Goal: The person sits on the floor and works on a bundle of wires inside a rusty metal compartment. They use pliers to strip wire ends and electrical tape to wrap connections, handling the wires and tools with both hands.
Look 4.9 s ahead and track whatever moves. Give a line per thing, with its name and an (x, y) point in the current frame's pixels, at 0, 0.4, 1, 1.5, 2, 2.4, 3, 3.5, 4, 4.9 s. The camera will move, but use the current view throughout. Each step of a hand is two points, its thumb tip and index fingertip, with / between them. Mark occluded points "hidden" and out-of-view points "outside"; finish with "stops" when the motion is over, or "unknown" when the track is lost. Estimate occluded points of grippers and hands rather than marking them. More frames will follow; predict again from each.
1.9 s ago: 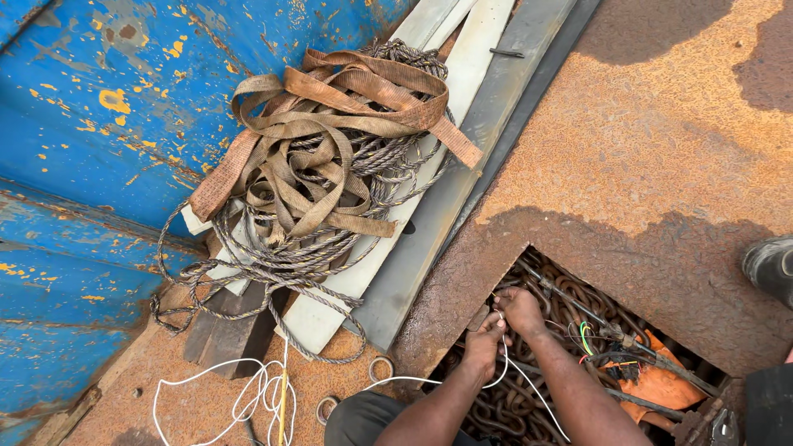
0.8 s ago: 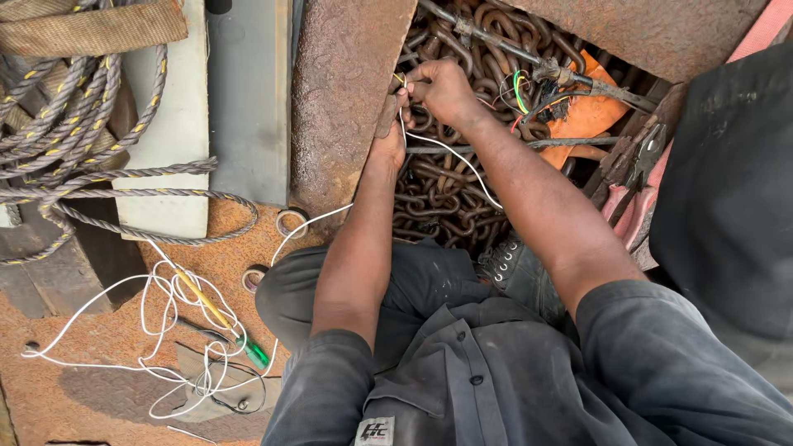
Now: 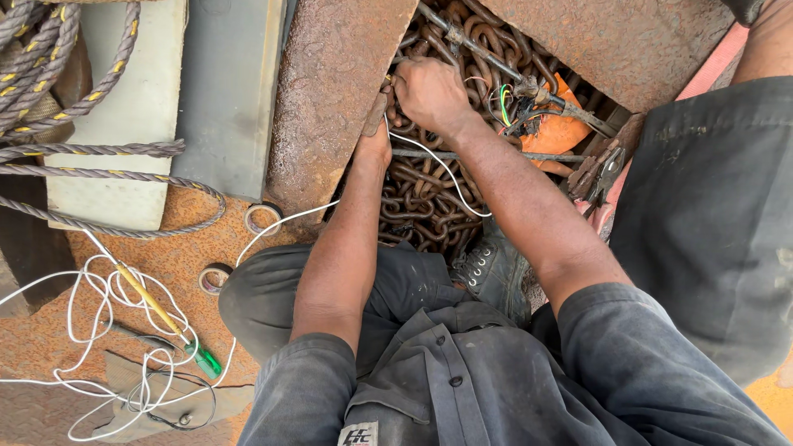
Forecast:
white electrical wire: (404, 139) (409, 139) (409, 138) (409, 137) (335, 198) (411, 132) (417, 132) (422, 131) (414, 130) (422, 133)
left hand: (385, 84)/(391, 83) (386, 86)/(384, 84) (388, 81)/(394, 84) (392, 79)/(397, 82) (391, 80)/(397, 81) (398, 76)/(399, 76) (408, 73)/(409, 76) (403, 74)/(404, 75) (404, 74)/(401, 70) (406, 70)/(409, 78)
right hand: (401, 80)/(407, 82) (407, 90)/(397, 98) (403, 84)/(403, 87) (403, 93)/(406, 79) (408, 84)/(402, 89) (407, 87)/(414, 85) (413, 91)/(418, 79) (420, 79)/(414, 94) (415, 80)/(408, 89) (404, 89)/(412, 84)

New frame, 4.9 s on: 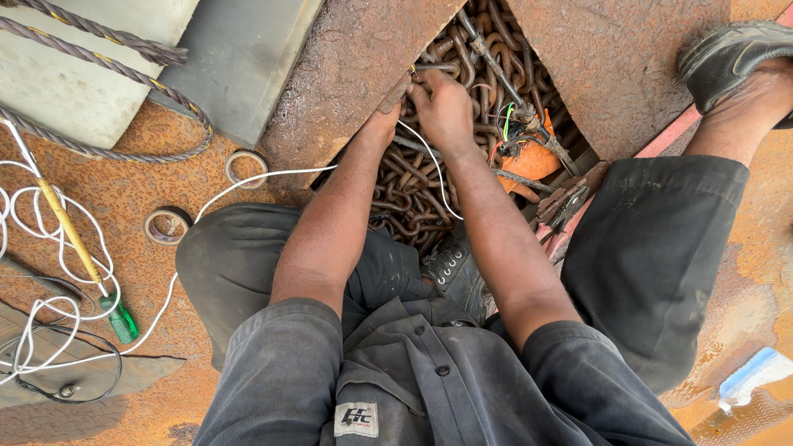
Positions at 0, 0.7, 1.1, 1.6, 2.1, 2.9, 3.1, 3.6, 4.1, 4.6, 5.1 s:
pink-handled pliers: (558, 223) (548, 228) (545, 230) (461, 135) (456, 107) (507, 116) (528, 107) (587, 83) stops
left hand: (410, 64)/(409, 74) (406, 61)/(415, 75) (407, 56)/(407, 72) (406, 62)/(405, 81) (408, 63)/(409, 83) (410, 66)/(412, 84) (410, 66)/(411, 72) (403, 73)/(406, 86) (406, 76)/(407, 92) (407, 74)/(409, 91) (411, 71)/(415, 87)
right hand: (410, 81)/(418, 79) (524, 239)/(556, 233) (528, 228)/(549, 229) (481, 170)/(482, 150) (487, 135)/(491, 122) (512, 158)/(503, 132) (589, 105)/(590, 100) (421, 81)/(426, 68) (408, 72)/(408, 64) (416, 73)/(421, 65) (434, 76)/(438, 67)

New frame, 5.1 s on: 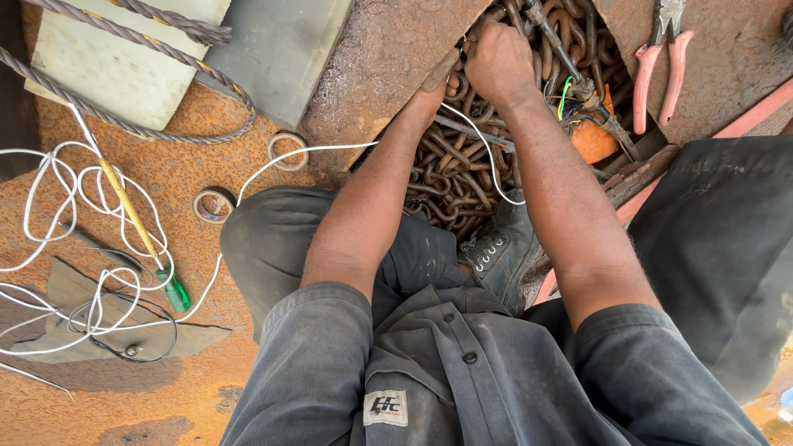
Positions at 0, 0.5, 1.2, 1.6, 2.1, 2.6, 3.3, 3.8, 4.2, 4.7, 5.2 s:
white electrical wire: (454, 110) (457, 110) (460, 111) (460, 111) (459, 111) (458, 112) (454, 111) (466, 126) (455, 114) (442, 112) (436, 118)
black electrical tape roll: (289, 151) (289, 151) (289, 151) (289, 151) (289, 151) (289, 151) (289, 151) (289, 151) (307, 148) (328, 145) (400, 195)
left hand: (457, 43)/(461, 60) (460, 44)/(466, 61) (457, 43)/(465, 63) (456, 47)/(460, 57) (460, 48)/(464, 56) (463, 46)/(463, 65) (472, 51)/(466, 50) (477, 65)/(467, 61) (363, 100)/(320, 101) (334, 152)/(303, 122) outside
right hand: (482, 48)/(487, 37) (489, 38)/(487, 28) (485, 45)/(471, 53) (479, 44)/(487, 53) (476, 51)/(482, 50) (475, 46)/(466, 43) (466, 30)/(460, 28) (457, 39)/(450, 33) (452, 17)/(451, 29) (447, 15)/(442, 27) (441, 24)/(439, 35)

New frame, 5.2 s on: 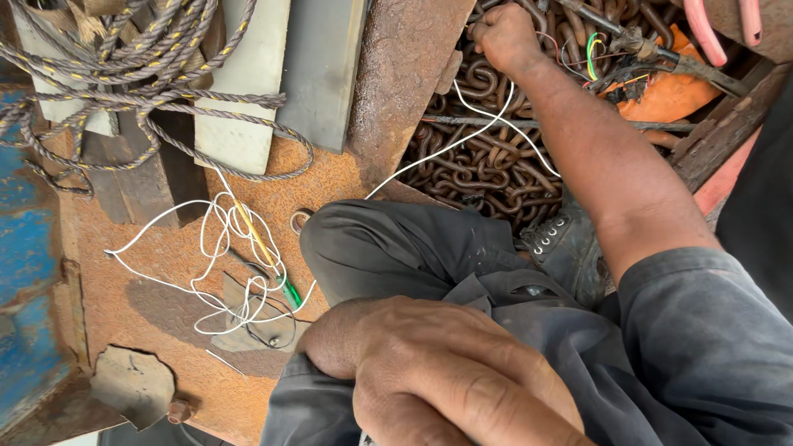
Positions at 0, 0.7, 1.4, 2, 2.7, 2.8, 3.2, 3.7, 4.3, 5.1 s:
white electrical wire: (491, 116) (489, 118) (491, 118) (489, 118) (515, 115) (519, 117) (523, 124) (502, 102) (504, 110) (494, 112)
black electrical tape roll: (414, 184) (558, 283) (545, 329) (533, 371) (502, 44) (507, 36) (498, 29) hidden hidden hidden
left hand: (502, 445)/(555, 403) (541, 338)/(559, 217) (481, 418)/(541, 417) (481, 400)/(535, 379) (502, 52)/(499, 35) (506, 45)/(501, 25) (503, 26)/(482, 27) (489, 34)/(495, 30) (484, 37)/(486, 42) (470, 39)/(469, 38)
right hand: (474, 31)/(476, 41) (470, 30)/(476, 45) (473, 31)/(472, 40) (471, 33)/(469, 41) outside outside outside/(506, 7) (504, 5)/(500, 11) (494, 12)/(492, 14) (486, 15)/(485, 25)

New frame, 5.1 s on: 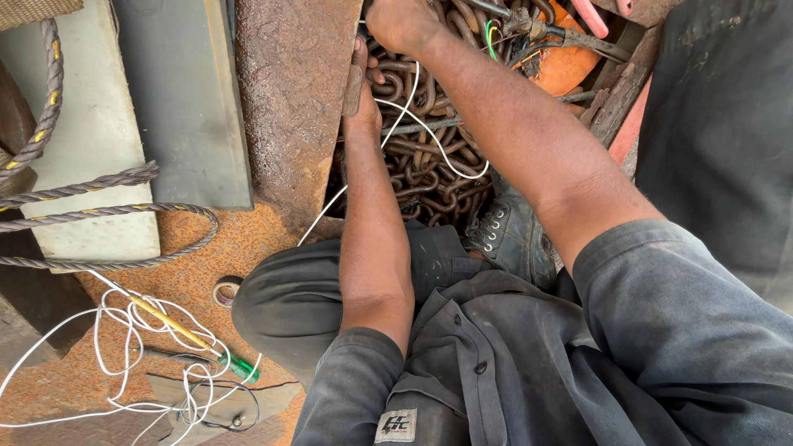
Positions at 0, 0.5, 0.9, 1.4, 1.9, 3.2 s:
white electrical wire: (404, 110) (401, 109) (404, 112) (412, 117) (413, 116) (425, 116)
black electrical tape roll: hidden (359, 36) (359, 35) (367, 16) hidden hidden
left hand: (359, 39)/(356, 36) (351, 54)/(340, 35) (340, 53)/(337, 39) (352, 43)/(354, 36) (348, 39)/(344, 31) (341, 33)/(345, 19)
right hand: (369, 11)/(371, 21) outside/(368, 1) (367, 17)/(368, 10) (365, 38)/(365, 40) (367, 36)/(369, 17) (370, 30)/(370, 12)

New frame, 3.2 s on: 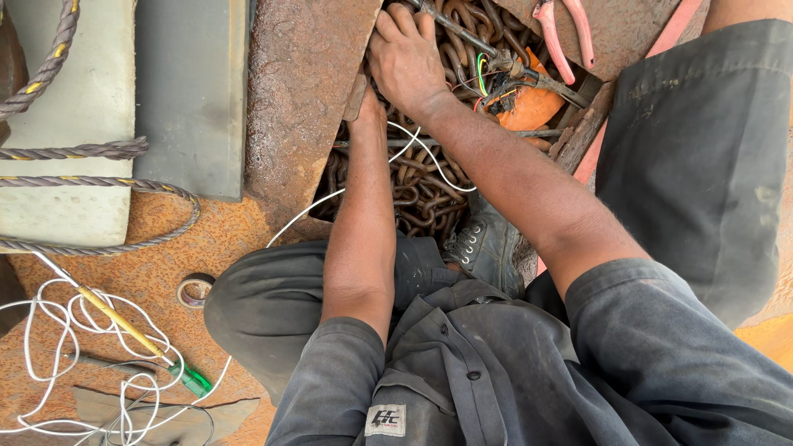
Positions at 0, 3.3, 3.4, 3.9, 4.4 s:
left hand: (338, 47)/(342, 36) (354, 43)/(360, 43) (350, 40)/(359, 43) (346, 39)/(355, 38) (348, 48)/(364, 55)
right hand: (370, 48)/(372, 32) (370, 40)/(370, 51) (365, 46)/(368, 64) (371, 47)/(369, 49) (368, 30)/(377, 38)

